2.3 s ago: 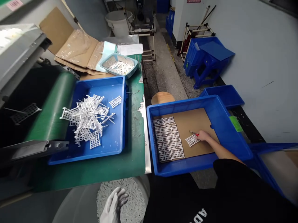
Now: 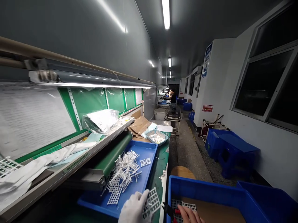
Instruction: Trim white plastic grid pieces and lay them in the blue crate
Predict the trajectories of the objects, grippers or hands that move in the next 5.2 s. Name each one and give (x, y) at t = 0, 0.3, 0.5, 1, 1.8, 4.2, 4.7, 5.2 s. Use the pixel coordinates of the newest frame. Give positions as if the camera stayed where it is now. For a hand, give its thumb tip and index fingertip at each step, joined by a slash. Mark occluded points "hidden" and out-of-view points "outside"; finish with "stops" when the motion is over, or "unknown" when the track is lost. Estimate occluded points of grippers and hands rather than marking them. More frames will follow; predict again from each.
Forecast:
white plastic grid piece: (151, 203) outside outside hidden hidden hidden outside outside

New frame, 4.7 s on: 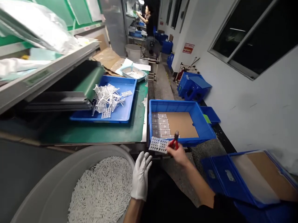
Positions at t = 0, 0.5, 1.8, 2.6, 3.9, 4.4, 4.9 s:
red-handled cutters: (175, 141) (180, 127) (133, 120) (107, 157) (109, 218) outside (148, 152)
white plastic grid piece: (159, 145) (177, 131) (174, 135) stops
white plastic grid piece: hidden hidden (118, 108) hidden outside (115, 199) (131, 162)
left hand: (143, 159)/(142, 153) (122, 154)/(123, 157) (117, 117)/(115, 127) unknown
right hand: (166, 146)/(169, 146) (178, 129)/(179, 129) (132, 121)/(135, 114) (104, 167)/(111, 146) outside/(117, 195) outside/(123, 220) (141, 159)/(145, 158)

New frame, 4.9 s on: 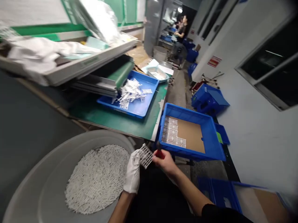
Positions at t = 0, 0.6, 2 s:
red-handled cutters: (159, 152) (189, 130) (168, 124)
white plastic grid piece: (145, 156) (185, 133) (184, 123)
right hand: (153, 156)/(155, 156) (187, 131)/(188, 132) (167, 125)/(166, 122)

